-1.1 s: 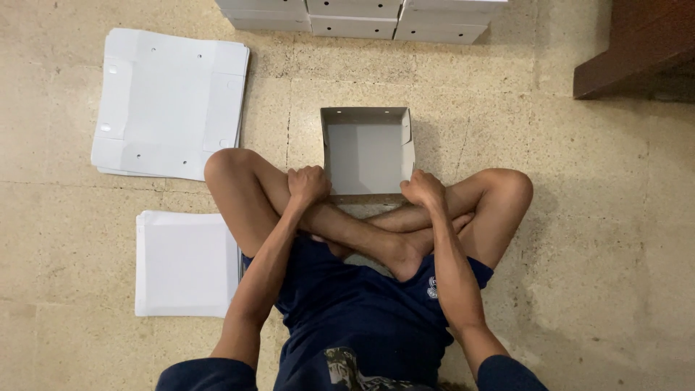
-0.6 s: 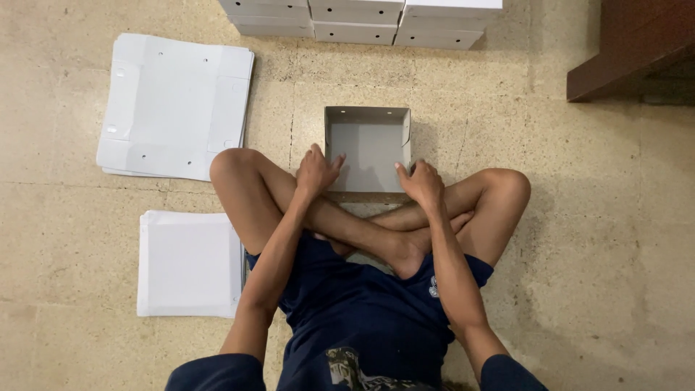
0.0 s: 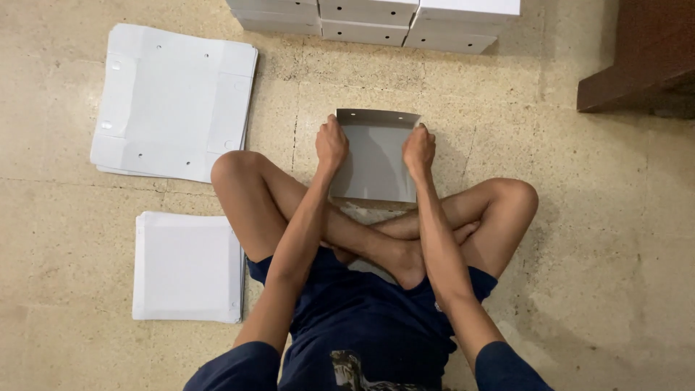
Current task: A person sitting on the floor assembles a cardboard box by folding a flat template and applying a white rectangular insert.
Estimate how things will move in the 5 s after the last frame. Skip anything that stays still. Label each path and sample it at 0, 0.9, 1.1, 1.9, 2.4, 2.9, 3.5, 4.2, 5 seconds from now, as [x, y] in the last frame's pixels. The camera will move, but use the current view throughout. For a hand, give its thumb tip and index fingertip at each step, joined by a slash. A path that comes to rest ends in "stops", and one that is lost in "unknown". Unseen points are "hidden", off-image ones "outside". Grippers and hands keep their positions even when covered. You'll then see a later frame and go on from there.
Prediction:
left hand: [336, 128]/[336, 124] [332, 127]/[335, 129] [332, 129]/[335, 131] [334, 133]/[336, 132] [335, 131]/[336, 134] stops

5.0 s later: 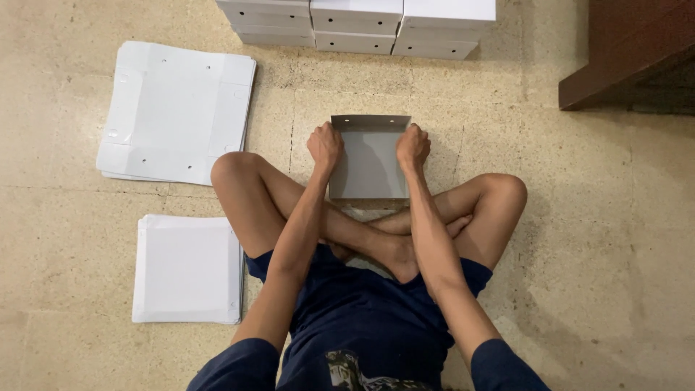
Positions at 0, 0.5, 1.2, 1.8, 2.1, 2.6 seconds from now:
left hand: [331, 132]/[331, 137] [331, 133]/[331, 137] [331, 131]/[332, 136] [331, 135]/[331, 139] [331, 137]/[330, 139] [336, 127]/[342, 119]
right hand: [407, 134]/[405, 139] [404, 134]/[405, 139] [407, 137]/[408, 137] [409, 134]/[407, 140] [408, 134]/[411, 134] [407, 125]/[396, 119]

